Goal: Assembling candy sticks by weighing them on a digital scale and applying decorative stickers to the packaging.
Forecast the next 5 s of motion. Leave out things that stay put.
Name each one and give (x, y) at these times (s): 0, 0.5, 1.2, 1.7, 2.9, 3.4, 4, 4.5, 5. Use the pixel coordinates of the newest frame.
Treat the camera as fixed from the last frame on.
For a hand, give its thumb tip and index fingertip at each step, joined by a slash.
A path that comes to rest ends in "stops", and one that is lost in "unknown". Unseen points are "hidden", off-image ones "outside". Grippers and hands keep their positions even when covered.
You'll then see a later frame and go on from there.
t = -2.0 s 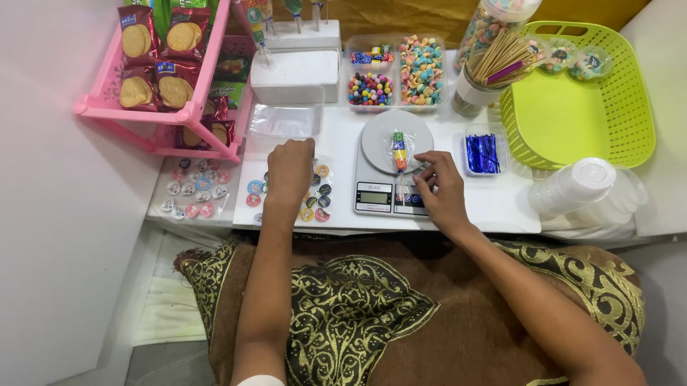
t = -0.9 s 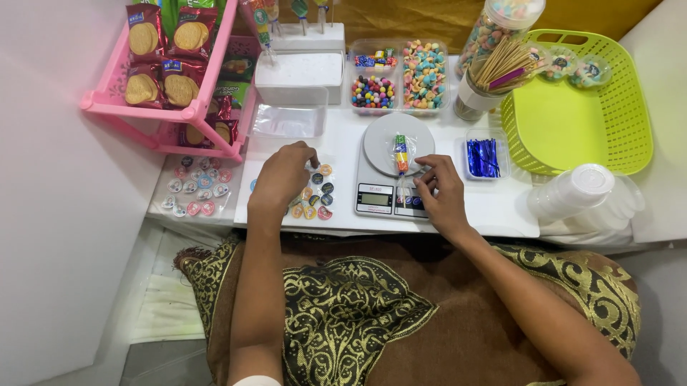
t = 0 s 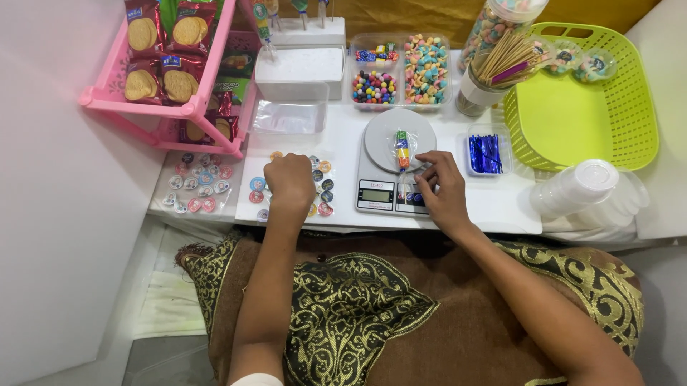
round orange sticker: hidden hidden hidden (374, 163) hidden (408, 168) (409, 168) (414, 167) (414, 164)
left hand: (297, 185)/(297, 180) (297, 185)/(298, 180) (308, 178)/(307, 170) (372, 166)/(371, 164) (400, 183)/(417, 154) (404, 170)/(407, 166) (402, 164)/(406, 161) (410, 170)/(413, 164) (409, 167)/(413, 157)
right hand: (418, 174)/(417, 159) (418, 175)/(416, 160) (418, 176)/(416, 160) (409, 184)/(404, 168) (409, 179)/(410, 172) (412, 173)/(415, 170) (415, 169)/(420, 162) (422, 168)/(422, 164) (413, 171)/(415, 164)

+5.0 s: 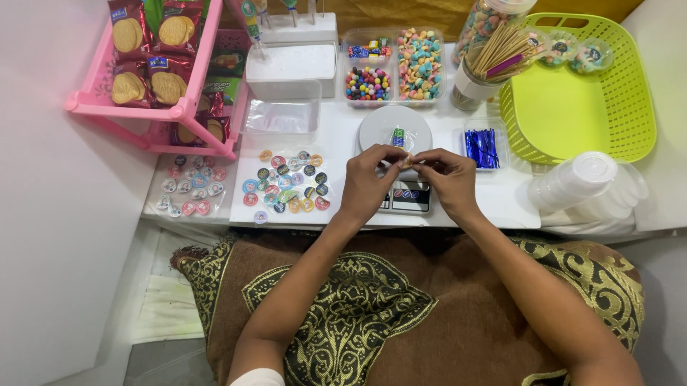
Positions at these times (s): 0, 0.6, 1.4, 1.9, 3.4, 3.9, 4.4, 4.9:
wrapped colorful candy stick: (398, 142) (397, 150) (404, 154) stops
left hand: (403, 164)/(407, 154) (398, 160)/(396, 142) (404, 167)/(398, 148) (406, 169)/(398, 145) (404, 167)/(403, 152) (404, 167)/(403, 147) stops
right hand: (408, 168)/(409, 161) (413, 157)/(416, 152) (409, 157)/(409, 152) (408, 155)/(409, 152) (408, 157)/(407, 155) (411, 155)/(405, 146) (411, 155)/(408, 150) (414, 158)/(410, 156)

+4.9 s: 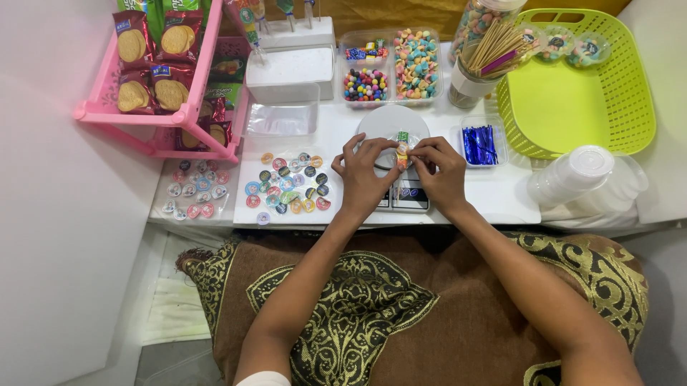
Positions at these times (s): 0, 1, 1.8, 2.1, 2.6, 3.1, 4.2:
wrapped colorful candy stick: (403, 152) (403, 152) (403, 152) (403, 152) (402, 152) (401, 153) (386, 135)
round orange sticker: (403, 149) (403, 149) (403, 149) (402, 149) (402, 149) (401, 149) (386, 131)
left hand: (404, 166)/(399, 145) (404, 164)/(401, 145) (403, 166)/(400, 140) (405, 167)/(400, 143) (404, 166)/(399, 143) (404, 167)/(397, 143) (392, 154)/(378, 122)
right hand: (412, 157)/(408, 154) (412, 154)/(407, 146) (414, 156)/(404, 151) (415, 156)/(404, 148) (413, 156)/(406, 151) (416, 154)/(410, 150) (389, 177)/(387, 171)

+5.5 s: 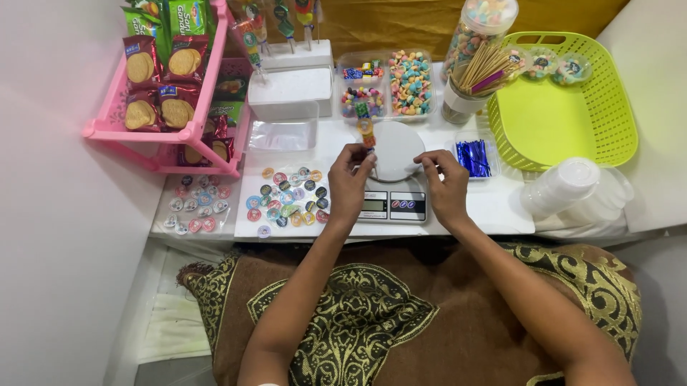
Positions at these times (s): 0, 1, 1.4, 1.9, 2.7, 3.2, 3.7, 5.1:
wrapped colorful candy stick: (366, 128) (301, 68) (275, 33) (267, 39) (269, 44) stops
round orange sticker: (365, 125) (300, 66) (274, 30) (266, 36) (268, 42) stops
left hand: (373, 156)/(371, 150) (314, 99)/(313, 93) (283, 63)/(282, 57) (272, 69)/(270, 63) (275, 74)/(274, 69) (276, 76)/(274, 68) (276, 75)/(274, 69) (382, 172)/(375, 153)
right hand: (426, 156)/(415, 162) (415, 163)/(409, 168) (415, 168)/(411, 167) (416, 169)/(410, 167) (416, 167)/(410, 168) (416, 166)/(410, 167) (415, 165)/(410, 166) (411, 171)/(405, 169)

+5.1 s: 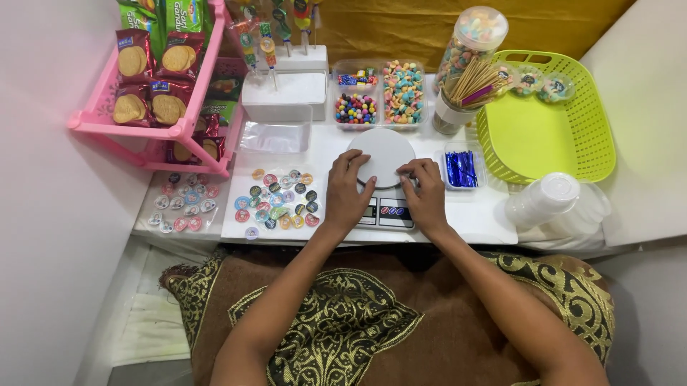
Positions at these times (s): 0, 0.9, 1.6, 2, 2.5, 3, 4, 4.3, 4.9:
wooden skewer: hidden hidden hidden hidden (467, 144) (444, 148) (407, 155) (416, 165) (426, 180)
right hand: (402, 176)/(397, 174) (451, 136)/(452, 116) (470, 123)/(469, 99) (488, 115)/(494, 87) (496, 126)/(512, 115) (466, 137)/(477, 136) (428, 181)/(423, 177) (435, 195)/(430, 190) (450, 213)/(445, 208)

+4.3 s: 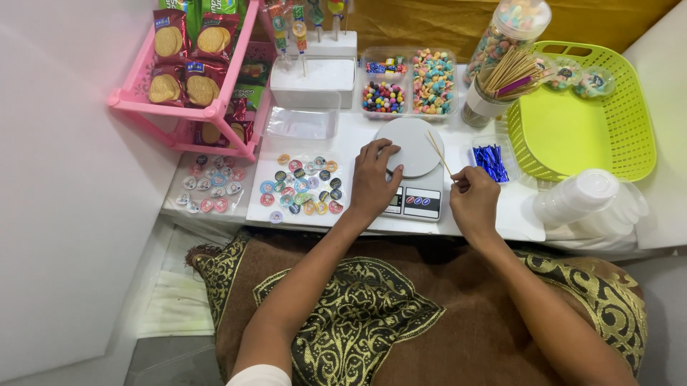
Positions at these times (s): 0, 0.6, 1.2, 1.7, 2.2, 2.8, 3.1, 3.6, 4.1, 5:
wooden skewer: (440, 155) (449, 172) (469, 165) (425, 146) (411, 154) stops
left hand: (401, 166)/(399, 150) (400, 165)/(399, 149) (400, 165)/(398, 150) (400, 164)/(398, 150) (400, 165)/(398, 151) (401, 160)/(394, 163) (400, 110)/(395, 106) (378, 68)/(388, 54) (372, 67)/(379, 67) (371, 66)/(375, 64)
right hand: (458, 187)/(453, 182) (472, 206)/(467, 201) (488, 203)/(479, 191) (442, 178)/(432, 174) (428, 179)/(418, 175) (415, 187)/(413, 179) (417, 189)/(416, 181) stops

